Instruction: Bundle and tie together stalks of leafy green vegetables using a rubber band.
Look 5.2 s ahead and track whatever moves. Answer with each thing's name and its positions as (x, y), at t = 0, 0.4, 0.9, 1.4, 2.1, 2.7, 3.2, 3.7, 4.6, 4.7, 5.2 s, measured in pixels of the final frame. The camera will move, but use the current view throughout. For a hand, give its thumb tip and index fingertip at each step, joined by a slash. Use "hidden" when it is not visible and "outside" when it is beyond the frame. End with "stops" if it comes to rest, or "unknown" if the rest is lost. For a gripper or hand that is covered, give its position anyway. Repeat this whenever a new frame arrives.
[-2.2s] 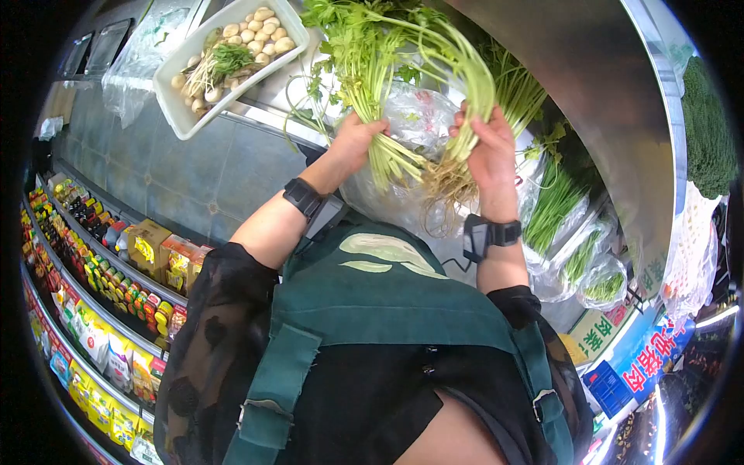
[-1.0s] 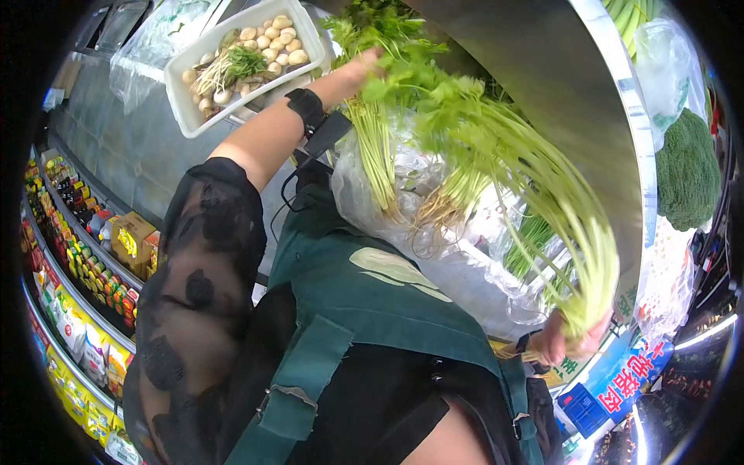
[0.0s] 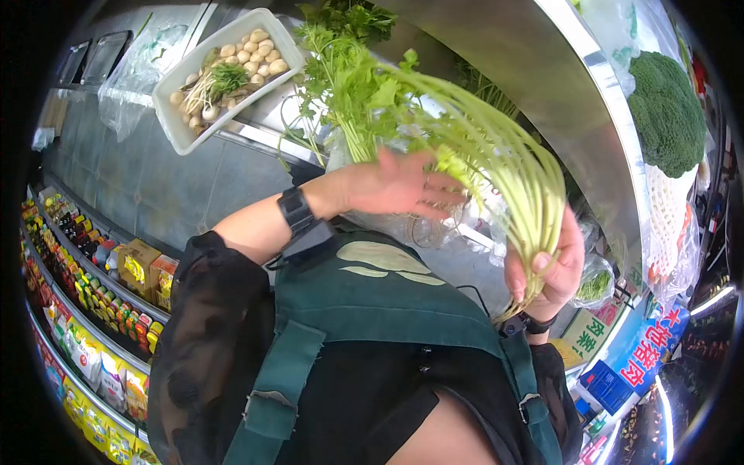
celery bunch with long roots: (506, 157) (456, 121) (407, 131) (409, 142) (414, 138) (407, 138) (405, 140) (403, 138) (401, 141) (401, 141) (411, 142)
left hand: (402, 170)/(470, 177) (418, 19)/(442, 21) (394, 167)/(392, 165) (385, 172)/(384, 175) (386, 214)/(385, 209) (385, 154)/(385, 150) (390, 169)/(401, 160) (385, 171)/(393, 161) (394, 181)/(391, 166) stops
right hand: (541, 254)/(533, 187) (451, 193)/(450, 166) (410, 171)/(408, 152) (404, 176)/(410, 152) (402, 166)/(413, 147) (400, 169)/(406, 143) (406, 175)/(413, 153) (412, 175)/(416, 152) (402, 176)/(410, 152) (403, 173)/(412, 151) (413, 167)/(423, 148)

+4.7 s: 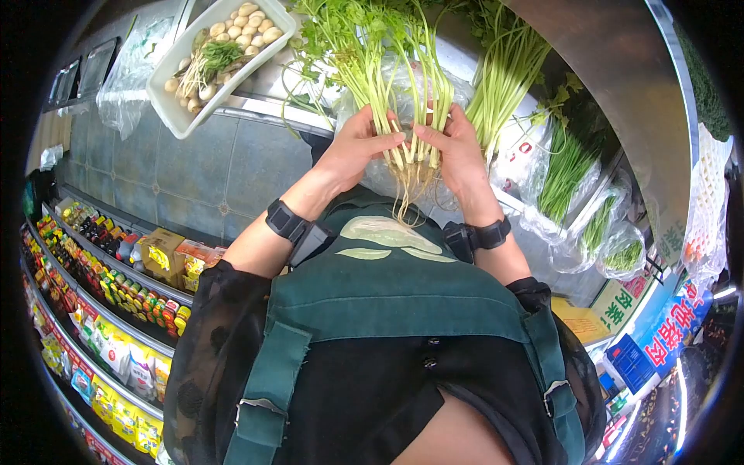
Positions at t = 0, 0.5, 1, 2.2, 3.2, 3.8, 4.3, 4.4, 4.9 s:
celery bunch with long roots: (412, 93) (423, 93) (429, 91) (439, 92) (469, 81) (485, 95) (490, 100) (489, 99) (487, 92)
thin green celery sprig: hidden hidden hidden hidden (357, 118) (164, 62) (106, 28) hidden hidden
left hand: (403, 137)/(399, 121) (402, 135)/(400, 118) (406, 139)/(404, 119) (395, 93)/(393, 92) (358, 115)/(362, 143) (164, 71)/(197, 88) unknown
right hand: (416, 128)/(426, 104) (427, 121)/(437, 100) (436, 117)/(442, 98) (429, 127)/(440, 98) (466, 102)/(471, 93) (479, 118)/(483, 106) (486, 125)/(490, 110) (484, 124)/(488, 108) (488, 124)/(489, 101)

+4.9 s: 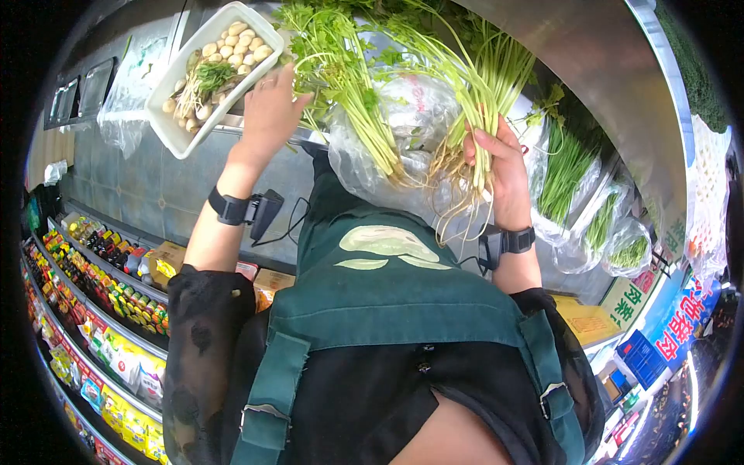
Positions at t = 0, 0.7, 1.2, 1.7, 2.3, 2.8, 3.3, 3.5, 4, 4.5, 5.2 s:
celery bunch with long roots: (474, 99) (451, 101) (441, 98) (448, 103) (453, 105) (445, 107) (445, 106) (444, 106) (477, 108) (469, 103) (423, 107)
thin pale celery stalk: hidden hidden hidden hidden (411, 137) (417, 127) (406, 143) (407, 149) (293, 117) (301, 130) hidden
left hand: (300, 83)/(290, 73) (422, 117)/(421, 124) (414, 104)/(413, 113) (409, 100)/(410, 99) (417, 145)/(415, 136) (423, 149)/(424, 149) (415, 155)/(412, 154) (414, 153)/(416, 154) (290, 109)/(294, 102) (305, 123)/(303, 119) (420, 143)/(437, 139)
right hand: (477, 132)/(478, 108) (441, 134)/(453, 109) (431, 141)/(445, 106) (441, 132)/(449, 108) (445, 127)/(453, 107) (432, 134)/(444, 111) (429, 138)/(442, 116) (428, 135)/(439, 115) (466, 142)/(476, 114) (461, 144)/(471, 115) (419, 179)/(429, 143)

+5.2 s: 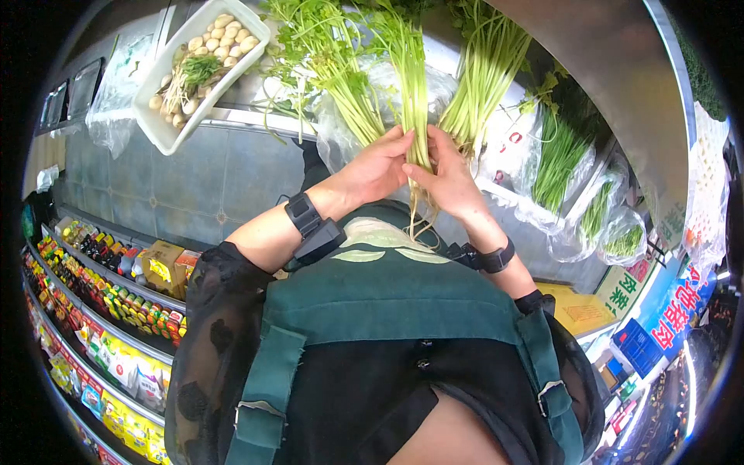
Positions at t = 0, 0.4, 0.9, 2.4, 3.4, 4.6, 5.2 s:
celery bunch with long roots: (413, 93) (415, 98) (418, 99) (468, 124) (439, 100) (429, 111) (448, 112)
left hand: (411, 130)/(428, 126) (418, 136)/(431, 126) (422, 136)/(440, 134) (377, 61)/(427, 57) (394, 45)/(390, 53) (429, 136)/(430, 131) (412, 173)/(406, 172)
right hand: (410, 167)/(420, 130) (435, 177)/(433, 146) (442, 174)/(440, 150) (527, 212)/(535, 197) (475, 164)/(485, 146) (439, 172)/(438, 150) (454, 157)/(448, 145)

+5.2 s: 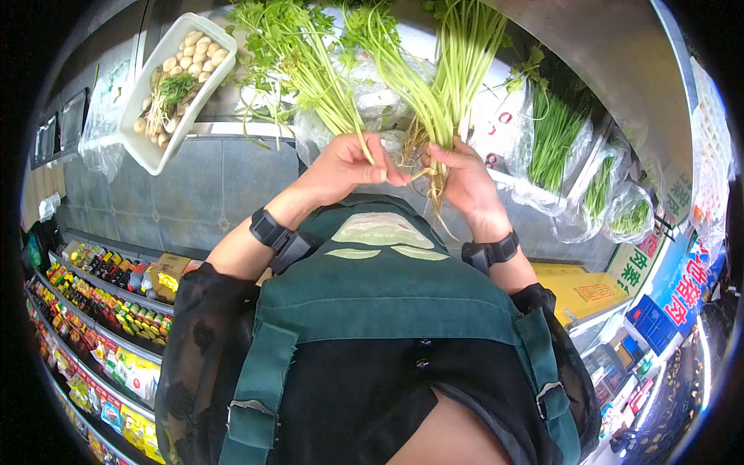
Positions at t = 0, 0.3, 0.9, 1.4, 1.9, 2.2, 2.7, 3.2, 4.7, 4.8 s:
celery bunch with long roots: (423, 99) (422, 95) (431, 89) (437, 94) (452, 113) (477, 71) (460, 54) hidden hidden hidden
leafy celery bunch with short roots: (325, 93) (325, 93) (325, 93) (325, 93) (325, 93) (325, 93) (325, 93) (302, 84) outside (456, 6)
broken green celery stalk: (366, 149) (353, 169) (237, 127) (233, 70) (233, 70) (233, 70) (233, 70) (233, 70) hidden hidden
left hand: (383, 168)/(379, 167) (376, 199)/(368, 190) (264, 152)/(257, 139) (316, 96)/(303, 72) outside outside (303, 114)/(301, 101) (312, 120)/(310, 104) (365, 139)/(359, 121) (345, 128)/(335, 120)
right hand: (433, 145)/(427, 133) (425, 145)/(426, 129) (452, 140)/(445, 130) (463, 148)/(452, 129) (476, 217)/(475, 186) (465, 113)/(471, 98) (445, 112)/(455, 94) (332, 132)/(344, 106) (466, 47)/(466, 28) (503, 39)/(491, 17)

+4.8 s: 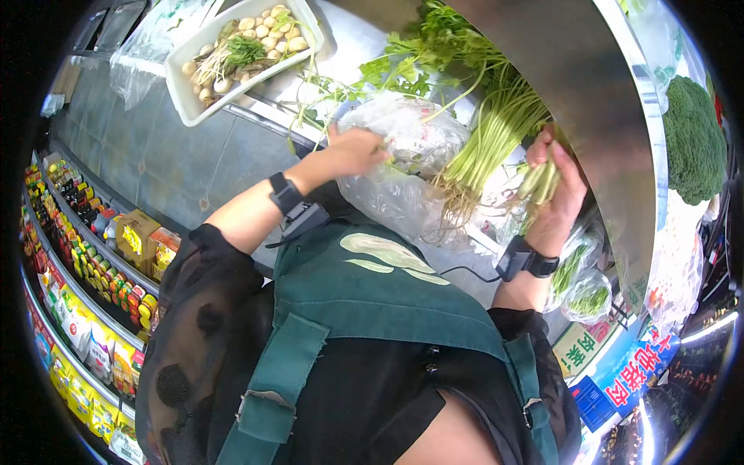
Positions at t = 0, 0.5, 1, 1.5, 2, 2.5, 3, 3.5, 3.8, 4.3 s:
leafy celery bunch with short roots: (537, 116) (514, 91) (529, 108) (556, 139) (510, 93) (450, 81) (420, 111) (416, 118) stops
loose celery leaves and stems: (393, 77) (393, 77) (397, 78) (386, 63) (366, 69) (342, 45) (357, 76) stops
left hand: (385, 162)/(376, 150) (464, 93)/(453, 81) (394, 56)/(395, 69) (361, 43)/(370, 53) (417, 103)/(431, 81) (379, 98)/(372, 72) (404, 136)/(406, 136) (395, 146)/(395, 141) (398, 151)/(390, 151) (403, 157)/(396, 164)
right hand: (553, 148)/(548, 126) (540, 166)/(523, 130) (574, 143)/(556, 120) (597, 116)/(579, 91) (551, 100)/(532, 74) (447, 129)/(447, 118) (414, 156)/(417, 143) (412, 163)/(415, 149) stops

